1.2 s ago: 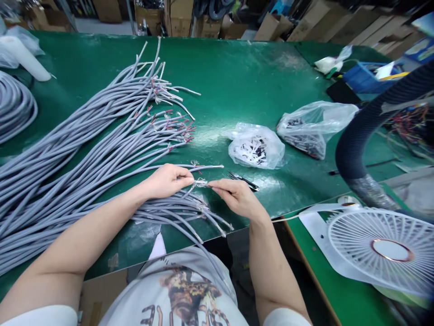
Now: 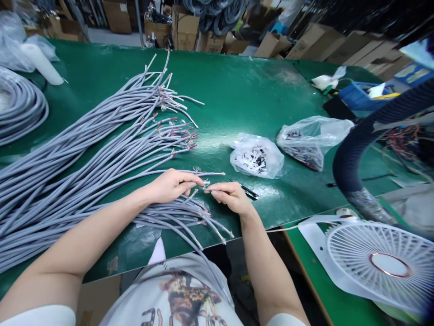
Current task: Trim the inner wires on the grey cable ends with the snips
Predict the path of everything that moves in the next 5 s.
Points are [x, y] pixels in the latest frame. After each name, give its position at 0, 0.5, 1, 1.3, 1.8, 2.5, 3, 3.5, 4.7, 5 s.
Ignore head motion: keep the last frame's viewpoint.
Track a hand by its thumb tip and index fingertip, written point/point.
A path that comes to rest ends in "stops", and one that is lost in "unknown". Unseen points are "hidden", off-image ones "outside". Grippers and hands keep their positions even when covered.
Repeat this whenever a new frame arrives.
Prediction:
thin black pick tool: [207, 190] [204, 203] [210, 186] [209, 185] [210, 185] [211, 185] [209, 185] [209, 185] [202, 181] [209, 179]
left hand: [195, 183]/[203, 186] [195, 179]/[202, 177] [194, 182]/[202, 169] [194, 181]/[202, 168] [194, 181]/[201, 168] [194, 181]/[202, 168] [194, 182]/[201, 169] [193, 181]/[201, 168] [194, 185]/[201, 173] [193, 181]/[191, 181]
right hand: [210, 193]/[204, 194] [212, 203]/[202, 204] [218, 193]/[211, 188] [219, 192]/[211, 188] [220, 191]/[212, 187] [220, 193]/[213, 188] [219, 192]/[212, 187] [219, 191]/[213, 187] [213, 190]/[209, 190] [219, 184]/[216, 186]

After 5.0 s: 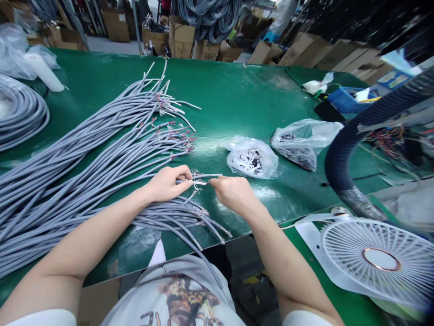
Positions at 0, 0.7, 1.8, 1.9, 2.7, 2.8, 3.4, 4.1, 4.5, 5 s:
thin black pick tool: [207, 181] [211, 182] [215, 178] [216, 178] [200, 180] [201, 178] [225, 168] [214, 168] [215, 165] [214, 171]
grey cable with stripped end: [193, 182] [192, 182] [192, 180] [192, 180] [191, 191] [192, 191] [192, 180] [190, 174] stops
left hand: [192, 183]/[190, 183] [189, 185]/[188, 186] [190, 181]/[191, 174] [190, 180]/[191, 173] [188, 193]/[200, 166] [188, 192]/[200, 165] [191, 182]/[195, 159] [190, 174]/[192, 172] stops
right hand: [217, 185]/[214, 187] [221, 186]/[214, 185] [225, 183]/[220, 182] [225, 185]/[219, 182] [193, 192]/[198, 197] [194, 189]/[199, 195] [203, 172]/[202, 178] [193, 174]/[197, 178] [192, 171]/[196, 167] [190, 174]/[188, 178]

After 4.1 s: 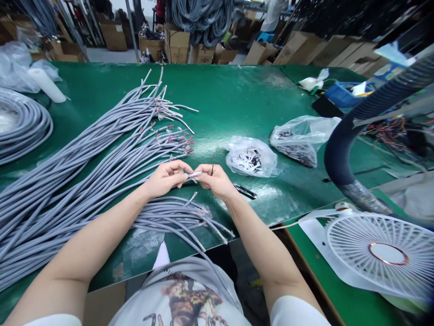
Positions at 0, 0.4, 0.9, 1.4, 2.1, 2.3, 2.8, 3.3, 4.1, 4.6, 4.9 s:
black snips: [245, 192] [245, 192] [245, 192] [245, 192] [245, 192] [245, 192] [237, 186] [252, 191] [221, 204] stops
thin black pick tool: [212, 169] [213, 166] [211, 171] [215, 168] [196, 179] [206, 179] [231, 193] stops
grey cable with stripped end: [190, 176] [190, 174] [189, 173] [185, 165] [187, 166] [183, 162] [187, 167] [196, 179] [198, 188] stops
left hand: [189, 176]/[192, 174] [190, 175]/[190, 173] [190, 173]/[191, 171] [185, 167]/[187, 160] [188, 167]/[190, 165] [185, 164]/[187, 165] [190, 168]/[188, 171] [198, 180]/[197, 184] [198, 191]/[199, 192] stops
right hand: [193, 175]/[197, 179] [191, 173]/[195, 169] [189, 176]/[188, 180] [190, 171]/[187, 168] [194, 173]/[188, 173] [209, 182]/[205, 183] [238, 188]/[238, 185] [247, 187]/[247, 190] [213, 199]/[209, 202] [213, 198]/[209, 202] [215, 191]/[211, 194]

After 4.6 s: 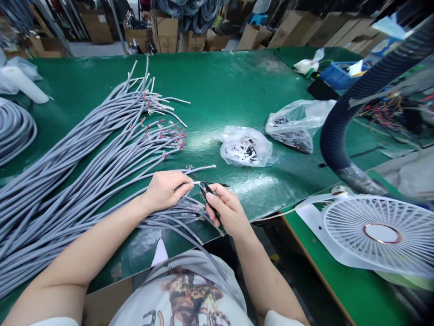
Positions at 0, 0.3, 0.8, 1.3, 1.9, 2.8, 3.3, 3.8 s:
black snips: [210, 198] [210, 197] [217, 189] [216, 177] [211, 200] [205, 185] [211, 174] [226, 174]
grey cable with stripped end: [192, 183] [192, 181] [193, 185] [191, 182] [190, 177] [192, 182] [192, 181] [190, 173]
left hand: [192, 185]/[192, 185] [191, 184]/[192, 185] [192, 187]/[192, 187] [191, 185]/[191, 185] [189, 180]/[188, 180] [191, 184]/[190, 184] [191, 184]/[189, 184] [188, 175]/[189, 179]
right hand: [206, 192]/[203, 196] [208, 184]/[205, 188] [208, 188]/[201, 186] [206, 178]/[204, 184] [200, 187]/[194, 196] [200, 185]/[195, 184] [195, 178]/[197, 185] [201, 175]/[196, 173]

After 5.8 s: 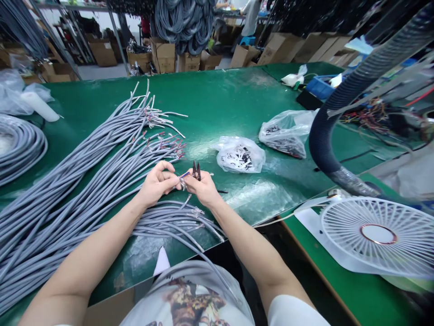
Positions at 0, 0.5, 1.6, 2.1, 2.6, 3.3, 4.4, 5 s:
black snips: [197, 171] [202, 172] [197, 178] [191, 182] [200, 170] [197, 164] [194, 183] [192, 184]
left hand: [182, 180]/[172, 173] [184, 179]/[183, 178] [181, 176]/[178, 168] [180, 176]/[180, 170] [180, 174]/[179, 173] [186, 182]/[183, 179] [179, 170]/[173, 174] [180, 173]/[176, 176]
right hand: [182, 177]/[187, 184] [187, 177]/[190, 184] [186, 178]/[183, 168] [183, 181]/[177, 181] [185, 172]/[184, 174] [182, 173]/[188, 179] [186, 183]/[184, 181] [183, 183]/[185, 184]

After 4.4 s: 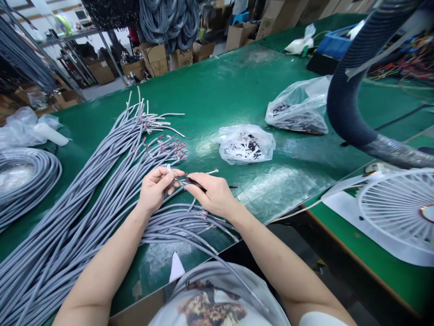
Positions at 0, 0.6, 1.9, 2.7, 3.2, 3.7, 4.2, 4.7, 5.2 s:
black snips: [195, 184] [193, 185] [232, 174] [199, 171] [197, 171] [190, 175] [190, 184] [188, 195] [189, 196]
grey cable with stripped end: [174, 178] [177, 179] [188, 182] [179, 182] [180, 185] [177, 194] [176, 191] [174, 194] [175, 198]
left hand: [175, 174]/[171, 179] [178, 176]/[175, 180] [186, 187]/[185, 184] [178, 183]/[174, 183] [175, 186]/[176, 193] [180, 199]/[175, 183] [175, 196]/[177, 188] [174, 198]/[178, 187] [175, 201]/[181, 185]
right hand: [186, 185]/[185, 183] [183, 186]/[187, 186] [216, 171]/[216, 176] [181, 180]/[181, 181] [180, 180]/[181, 182] [177, 188]/[179, 189] [189, 188]/[183, 188] [181, 197]/[175, 192] [181, 199]/[180, 199]

